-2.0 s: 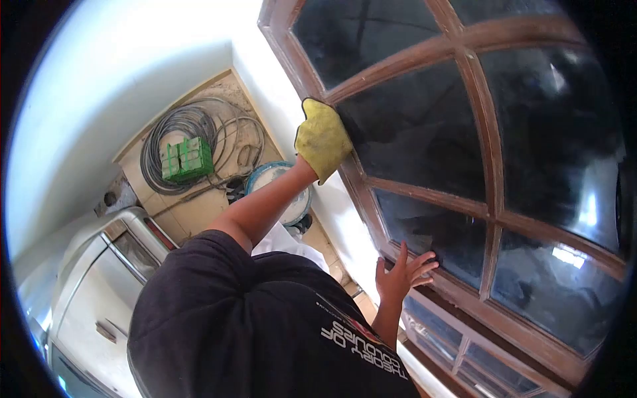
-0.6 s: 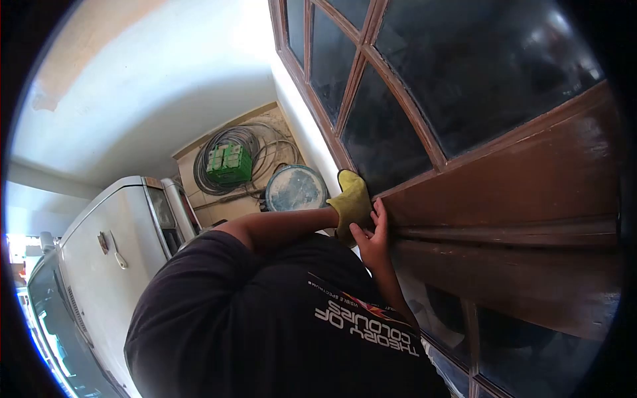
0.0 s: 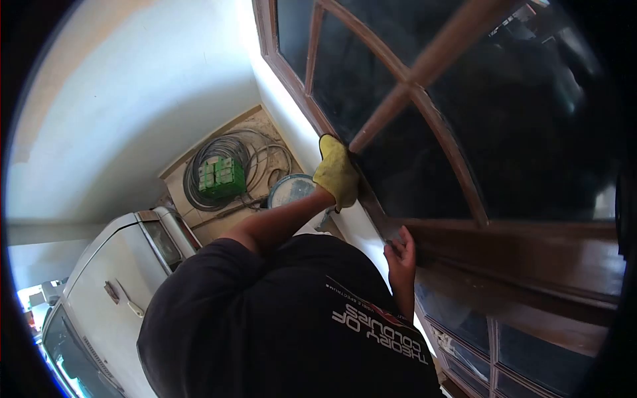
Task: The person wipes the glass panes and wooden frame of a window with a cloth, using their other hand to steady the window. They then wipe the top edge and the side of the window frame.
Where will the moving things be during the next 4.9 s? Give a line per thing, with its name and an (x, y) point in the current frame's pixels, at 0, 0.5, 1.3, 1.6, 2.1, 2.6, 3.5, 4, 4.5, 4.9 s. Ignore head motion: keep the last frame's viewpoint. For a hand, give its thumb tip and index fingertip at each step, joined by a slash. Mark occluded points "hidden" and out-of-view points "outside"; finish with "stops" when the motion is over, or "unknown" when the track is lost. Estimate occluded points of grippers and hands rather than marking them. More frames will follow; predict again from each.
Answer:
yellow cleaning cloth: (336, 172) (317, 144) (296, 101) (303, 123) (295, 91) (277, 70) (274, 69) (270, 66) (290, 112) (277, 73)
left hand: (350, 172)/(339, 157) (332, 139)/(330, 136) (304, 94)/(303, 92) (309, 116)/(306, 116) (305, 99)/(302, 90) (285, 67)/(284, 66) (283, 64)/(280, 58) (278, 68)/(277, 62) (290, 96)/(285, 96) (288, 71)/(284, 73)
right hand: (384, 249)/(402, 227) (339, 213)/(356, 193) (336, 159)/(351, 145) (351, 153)/(362, 145) (354, 150)/(361, 147) (360, 149)/(362, 151) stops

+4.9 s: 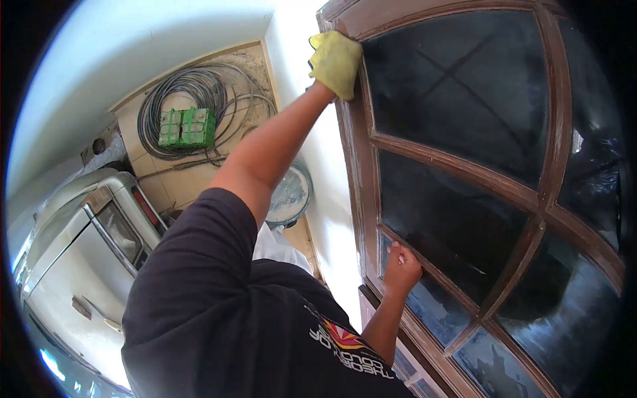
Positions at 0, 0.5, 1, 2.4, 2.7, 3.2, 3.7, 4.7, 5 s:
yellow cleaning cloth: (335, 63) (328, 58) (333, 147) (383, 39) (431, 24) (562, 31) outside hidden hidden
left hand: (354, 70)/(345, 66) (342, 63)/(338, 46) (343, 128)/(335, 113) (393, 46)/(387, 32) (444, 36)/(441, 31) (561, 66)/(569, 54) (503, 32)/(493, 16) unknown
right hand: (397, 244)/(396, 246) (398, 244)/(394, 247) (397, 243)/(395, 247) (394, 245)/(400, 239) (396, 264)/(434, 229) unknown

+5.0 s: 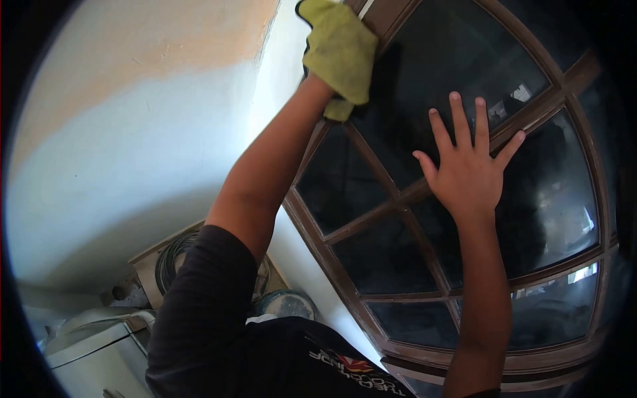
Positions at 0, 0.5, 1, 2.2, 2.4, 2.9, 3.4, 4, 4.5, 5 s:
yellow cleaning cloth: (340, 52) (308, 129) (366, 63) (299, 170) (302, 171) (371, 63) (328, 113) (298, 147) (294, 147) (275, 180)
left hand: (368, 52)/(364, 38) (328, 121)/(316, 107) (391, 61)/(384, 42) (322, 166)/(318, 165) (307, 165)/(306, 159) (394, 58)/(388, 52) (350, 90)/(340, 82) (304, 133)/(303, 132) (304, 142)/(298, 136) (283, 176)/(282, 172)

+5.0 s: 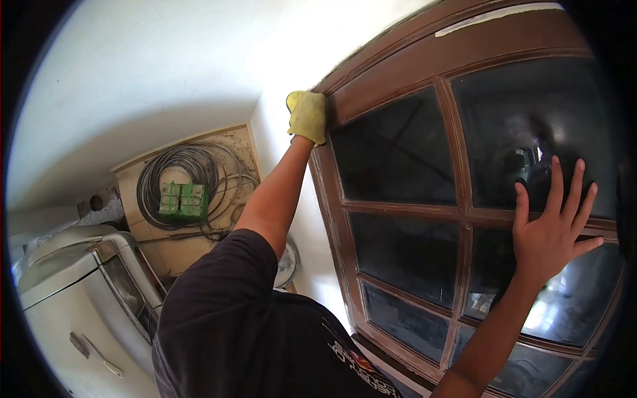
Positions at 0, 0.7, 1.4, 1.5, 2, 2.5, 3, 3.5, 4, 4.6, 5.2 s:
yellow cleaning cloth: (308, 115) (303, 123) (307, 118) (313, 122) (317, 132) (339, 116) (377, 96) (315, 130) (315, 137) (325, 200) (346, 207)
left hand: (320, 114)/(319, 109) (314, 123)/(313, 119) (320, 111)/(316, 103) (320, 113)/(312, 107) (329, 128)/(326, 127) (347, 97)/(343, 91) (396, 76)/(379, 69) (323, 116)/(316, 111) (330, 131)/(329, 128) (335, 193)/(329, 189) (360, 207)/(360, 204)

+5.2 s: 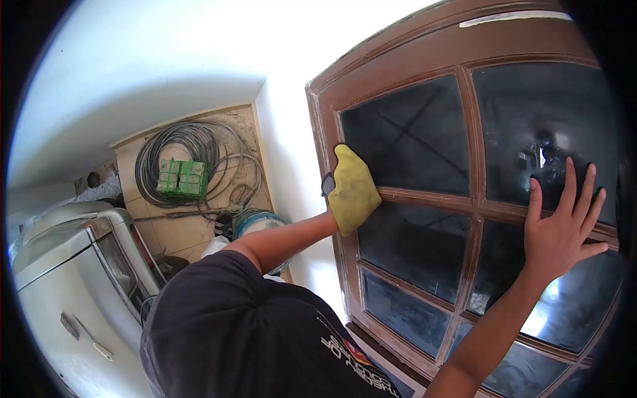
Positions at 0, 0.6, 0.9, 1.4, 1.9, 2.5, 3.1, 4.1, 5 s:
yellow cleaning cloth: (352, 191) (343, 177) (384, 153) (410, 197) (371, 198) (424, 164) (408, 214) (279, 239) (252, 356)
left hand: (367, 192)/(366, 189) (359, 174)/(359, 162) (401, 167)/(401, 161) (428, 217)/(443, 196) (393, 206)/(391, 194) (444, 169)/(460, 150) (429, 222)/(446, 200) (316, 251)/(319, 202) (276, 343)/(285, 343)

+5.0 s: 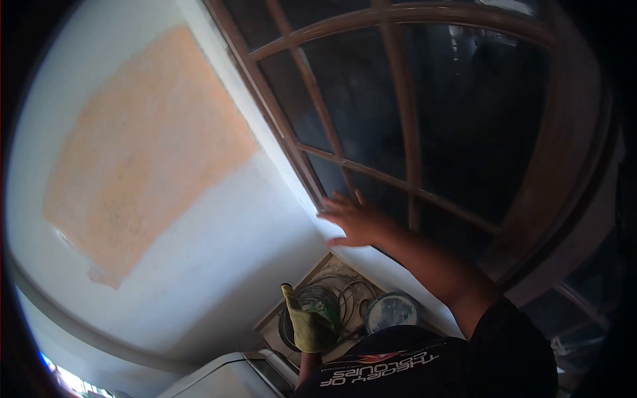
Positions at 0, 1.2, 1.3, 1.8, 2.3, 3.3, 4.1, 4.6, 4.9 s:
yellow cleaning cloth: (310, 324) (412, 282) (398, 275) (321, 240) (299, 224) (415, 169) (497, 124) (518, 133) (469, 120)
left hand: (328, 315)/(327, 307) (441, 284)/(439, 278) (432, 278)/(430, 270) (342, 247)/(337, 236) (315, 238)/(317, 219) (407, 145)/(424, 132) (484, 93)/(513, 97) (496, 82)/(526, 85) (442, 74)/(477, 74)
right hand: (330, 245)/(322, 213) (457, 310)/(464, 279) (454, 306)/(463, 277) (411, 262)/(425, 237) (485, 230)/(504, 216) (485, 229)/(498, 212) stops

